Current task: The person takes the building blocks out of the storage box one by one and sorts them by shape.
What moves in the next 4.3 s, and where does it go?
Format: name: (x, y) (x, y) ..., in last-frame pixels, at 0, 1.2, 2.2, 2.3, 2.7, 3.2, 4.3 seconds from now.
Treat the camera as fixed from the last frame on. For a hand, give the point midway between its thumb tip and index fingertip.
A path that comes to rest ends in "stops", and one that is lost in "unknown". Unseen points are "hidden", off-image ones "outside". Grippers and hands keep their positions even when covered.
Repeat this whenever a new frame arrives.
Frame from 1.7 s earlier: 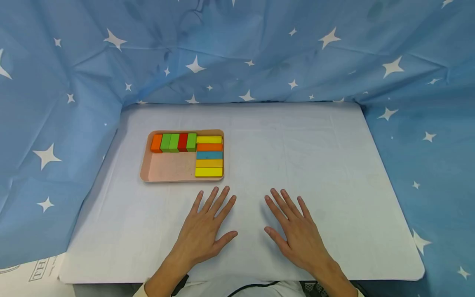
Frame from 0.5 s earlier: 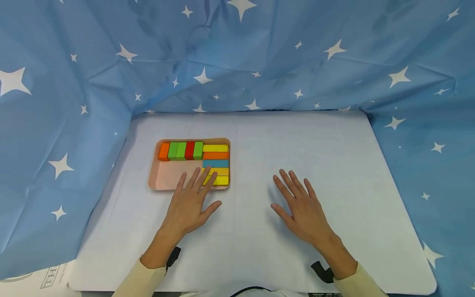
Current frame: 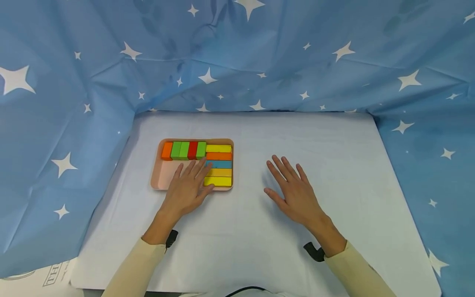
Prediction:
left hand: (215, 175) (189, 162) (158, 162) stops
right hand: (271, 177) (235, 167) (234, 168) (234, 167) (233, 163) (228, 152) (228, 153)

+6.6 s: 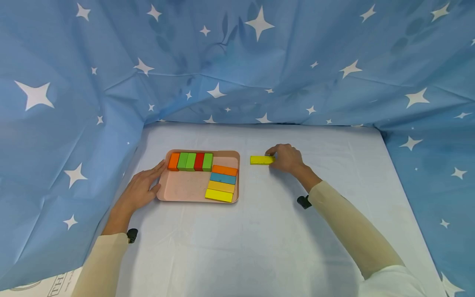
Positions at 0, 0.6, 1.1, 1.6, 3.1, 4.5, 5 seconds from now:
long orange block: (224, 170) (224, 170) (221, 170) (222, 170) (236, 158) (262, 177) (261, 178)
right hand: (273, 158) (236, 157) (228, 171) (228, 172) (245, 160) (266, 172) (230, 176)

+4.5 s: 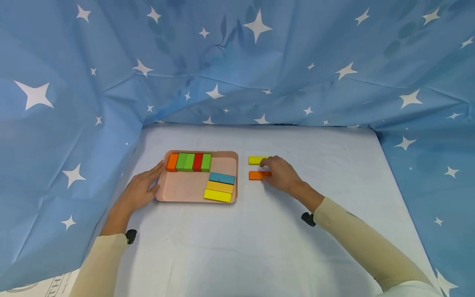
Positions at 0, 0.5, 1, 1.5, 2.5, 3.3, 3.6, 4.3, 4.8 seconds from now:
long blue block: (222, 178) (222, 178) (220, 176) (221, 175) (261, 179) (261, 192) stops
right hand: (264, 172) (229, 176) (227, 181) (227, 179) (268, 183) (269, 196) (268, 196) (246, 180) (226, 190)

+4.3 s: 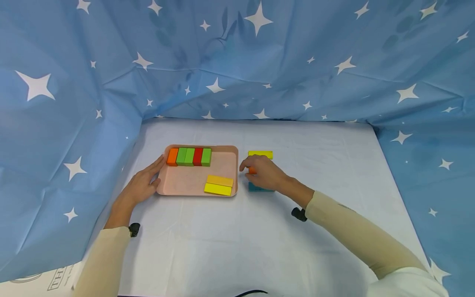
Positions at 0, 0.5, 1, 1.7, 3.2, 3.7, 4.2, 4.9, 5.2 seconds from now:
long amber block: (220, 181) (217, 179) (217, 177) (217, 173) (259, 202) stops
right hand: (246, 174) (226, 184) (226, 183) (224, 177) (267, 207) (267, 207) (266, 207) (233, 185) (221, 188)

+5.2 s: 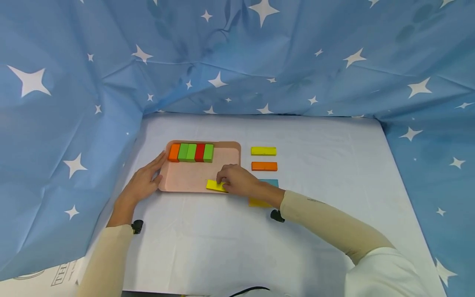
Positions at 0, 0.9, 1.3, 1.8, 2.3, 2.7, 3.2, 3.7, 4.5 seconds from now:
long yellow block: (218, 186) (218, 182) (218, 180) (236, 186) (258, 211) (263, 219) (263, 222) stops
right hand: (224, 185) (223, 186) (223, 184) (245, 191) (266, 216) (271, 225) (271, 228) (271, 228) (250, 205)

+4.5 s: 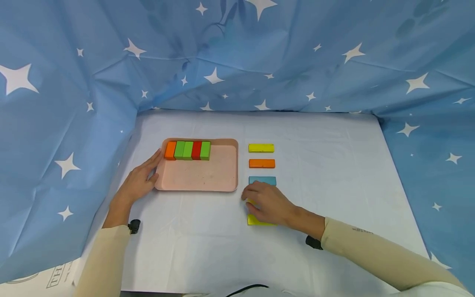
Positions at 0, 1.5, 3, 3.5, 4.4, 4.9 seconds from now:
short green block: (206, 150) (206, 153) (285, 140) (299, 147) stops
right hand: (248, 203) (210, 151) (289, 142) (305, 148) (287, 140) (224, 142)

